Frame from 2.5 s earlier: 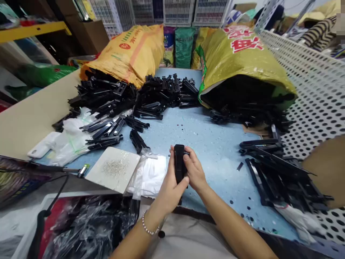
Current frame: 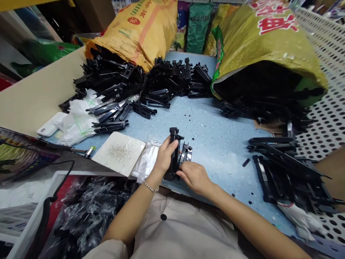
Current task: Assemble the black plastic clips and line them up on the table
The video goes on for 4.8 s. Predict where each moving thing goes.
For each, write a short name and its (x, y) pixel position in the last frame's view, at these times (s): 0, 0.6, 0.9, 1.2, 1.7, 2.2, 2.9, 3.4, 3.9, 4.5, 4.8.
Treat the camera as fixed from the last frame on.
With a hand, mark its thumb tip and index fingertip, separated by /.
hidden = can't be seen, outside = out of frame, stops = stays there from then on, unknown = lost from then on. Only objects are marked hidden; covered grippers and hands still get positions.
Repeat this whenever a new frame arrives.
black plastic clip: (173, 153) (205, 172) stops
black plastic clip: (143, 110) (142, 110) (148, 135) (173, 145) (187, 152) (172, 153) (189, 168) stops
black plastic clip: hidden hidden hidden hidden hidden hidden hidden hidden (185, 119) (178, 159) (176, 161)
left hand: (176, 139)/(177, 140) (179, 151)/(179, 141) (144, 130)/(147, 127) (172, 141)/(175, 128) (186, 155)/(180, 140) (173, 141)/(171, 136) (178, 154)/(175, 144) (184, 148)/(183, 143) (173, 130)/(177, 128) (184, 141)/(185, 142) (182, 144)/(181, 142)
right hand: (179, 174)/(182, 176) (152, 113)/(150, 113) (167, 139)/(164, 140) (182, 167)/(176, 172) (191, 139)/(192, 149) (179, 172)/(182, 177) (171, 102)/(167, 100) (165, 107)/(162, 94) (194, 127)/(198, 118) (187, 141)/(186, 141) (189, 149)/(188, 146)

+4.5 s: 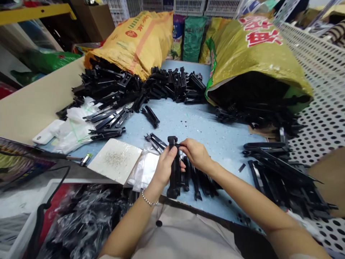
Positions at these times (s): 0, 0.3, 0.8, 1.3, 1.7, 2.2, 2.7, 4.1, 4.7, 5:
black plastic clip: (212, 183) (212, 183) (212, 183) (212, 183) (212, 183) (212, 183) (212, 183) (211, 171) (223, 162) (223, 162)
black plastic clip: (199, 183) (199, 183) (199, 183) (199, 183) (199, 183) (199, 183) (199, 183) (203, 175) (215, 165) (215, 165)
black plastic clip: (174, 167) (171, 169) (171, 175) (169, 180) (166, 178) (159, 168) (186, 161) stops
black plastic clip: (156, 142) (156, 142) (156, 142) (156, 142) (156, 142) (156, 142) (169, 134) (165, 168) (185, 164) (186, 161)
left hand: (178, 149)/(180, 150) (176, 153)/(176, 150) (181, 164)/(178, 154) (178, 161)/(178, 157) (173, 157)/(176, 156) (157, 150)/(161, 155) (163, 155)/(163, 151) (172, 160)/(170, 156) (179, 167)/(174, 159) (159, 171)/(160, 175)
right hand: (182, 149)/(180, 148) (183, 157)/(183, 153) (184, 156)/(186, 170) (181, 158)/(185, 170) (177, 161)/(182, 161) (166, 188)/(172, 190) (172, 138)/(173, 140) (201, 174)/(203, 162) (188, 187)/(185, 174) (186, 178)/(184, 172)

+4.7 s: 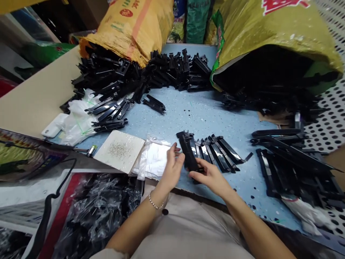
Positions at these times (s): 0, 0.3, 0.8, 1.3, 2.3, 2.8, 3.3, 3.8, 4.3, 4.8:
black plastic clip: (201, 151) (201, 151) (201, 151) (201, 151) (201, 151) (201, 151) (188, 151) (181, 152) (170, 153) (171, 154)
black plastic clip: (188, 153) (187, 150) (168, 140) (163, 141) (124, 167) hidden hidden hidden hidden hidden
small clear plastic bag: hidden (157, 154) (157, 155) (153, 154) (140, 160) hidden hidden hidden hidden hidden
left hand: (181, 156)/(177, 148) (162, 160)/(163, 164) (161, 161)/(159, 164) (146, 166)/(154, 161) (152, 197)/(159, 176) unknown
right hand: (191, 175)/(189, 162) (189, 166)/(187, 160) (174, 147)/(171, 150) (167, 149)/(167, 151) (150, 192)/(145, 183) (156, 182)/(153, 179) (188, 154)/(194, 152) (184, 158)/(182, 158) (170, 160)/(167, 160) (173, 161)/(172, 160)

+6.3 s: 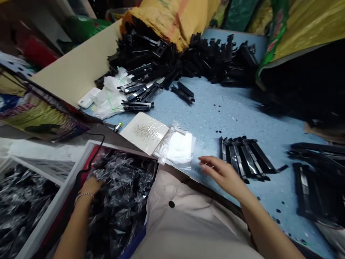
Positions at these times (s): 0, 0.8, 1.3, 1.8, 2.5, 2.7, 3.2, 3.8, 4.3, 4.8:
black plastic clip: (249, 158) (249, 158) (249, 158) (249, 158) (249, 158) (249, 158) (249, 158) (249, 158) (243, 158) (219, 154)
black plastic clip: (232, 156) (211, 146) (214, 144) (199, 142) (200, 145) (212, 144) (195, 157) (146, 165) hidden hidden
small clear plastic bag: hidden (179, 145) (178, 143) (178, 143) (179, 144) (180, 145) (179, 144) (145, 163) hidden hidden
left hand: (106, 177)/(104, 178) (183, 149)/(180, 153) (185, 152)/(182, 154) (186, 153)/(183, 155) (166, 151)/(174, 152) (171, 154)/(179, 142) (175, 162)/(187, 142) (147, 182)/(151, 173) (138, 171)/(133, 176) (187, 154)/(182, 155)
right hand: (205, 166)/(200, 160) (209, 155)/(204, 154) (212, 153)/(207, 151) (198, 151)/(193, 147) (198, 153)/(195, 151) (207, 153)/(202, 150) (195, 163)/(190, 168) (194, 176)/(186, 162) (245, 167)/(248, 162) (218, 165)/(212, 161)

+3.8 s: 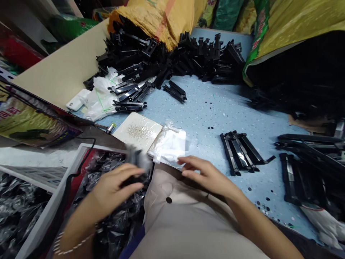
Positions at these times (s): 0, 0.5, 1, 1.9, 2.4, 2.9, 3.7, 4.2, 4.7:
black plastic clip: (252, 149) (252, 149) (252, 149) (252, 149) (252, 149) (246, 151) (214, 139) (188, 127) (185, 128)
black plastic clip: (241, 151) (234, 151) (211, 149) (200, 163) (174, 157) hidden hidden hidden hidden
small clear plastic bag: hidden hidden (172, 141) (173, 143) (171, 151) hidden hidden hidden hidden
left hand: (141, 181)/(145, 172) (133, 171)/(128, 177) (181, 151)/(176, 153) (169, 153)/(175, 138) (180, 182)/(188, 166) (113, 191)/(106, 193) (176, 149)/(170, 151) (177, 153)/(169, 148) (175, 151)/(168, 147)
right hand: (187, 172)/(179, 159) (236, 160)/(239, 155) (210, 159)/(205, 156) (203, 170)/(196, 171) (185, 171)/(180, 166) (257, 156)/(257, 153) (217, 149)/(212, 148) (190, 138)/(190, 140) (188, 140)/(188, 142)

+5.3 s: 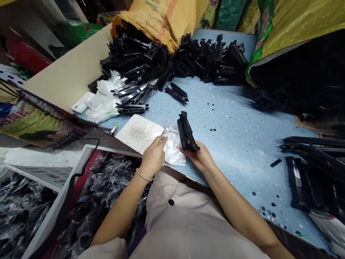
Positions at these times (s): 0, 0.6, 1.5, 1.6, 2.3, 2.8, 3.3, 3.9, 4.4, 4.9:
black plastic clip: (187, 132) (177, 145) hidden hidden hidden hidden hidden hidden hidden hidden
black plastic clip: (177, 94) (177, 94) (175, 91) (173, 89) (215, 157) (246, 236) (236, 181) (238, 148) (234, 151) (237, 152)
left hand: (159, 152)/(168, 142) (186, 175)/(200, 157) (118, 192)/(108, 199) (126, 181)/(123, 186) (198, 141)/(201, 134) (167, 177)/(188, 157) (200, 170)/(195, 156) (206, 159)/(201, 146) (203, 162)/(200, 148) (204, 163)/(200, 149)
right hand: (189, 144)/(189, 144) (183, 159)/(183, 160) (180, 105)/(182, 94) (176, 98)/(180, 88) (204, 171)/(212, 147) (230, 201)/(223, 176) (234, 160)/(232, 156) (235, 145)/(233, 142) (230, 146)/(233, 147) (233, 152)/(231, 152)

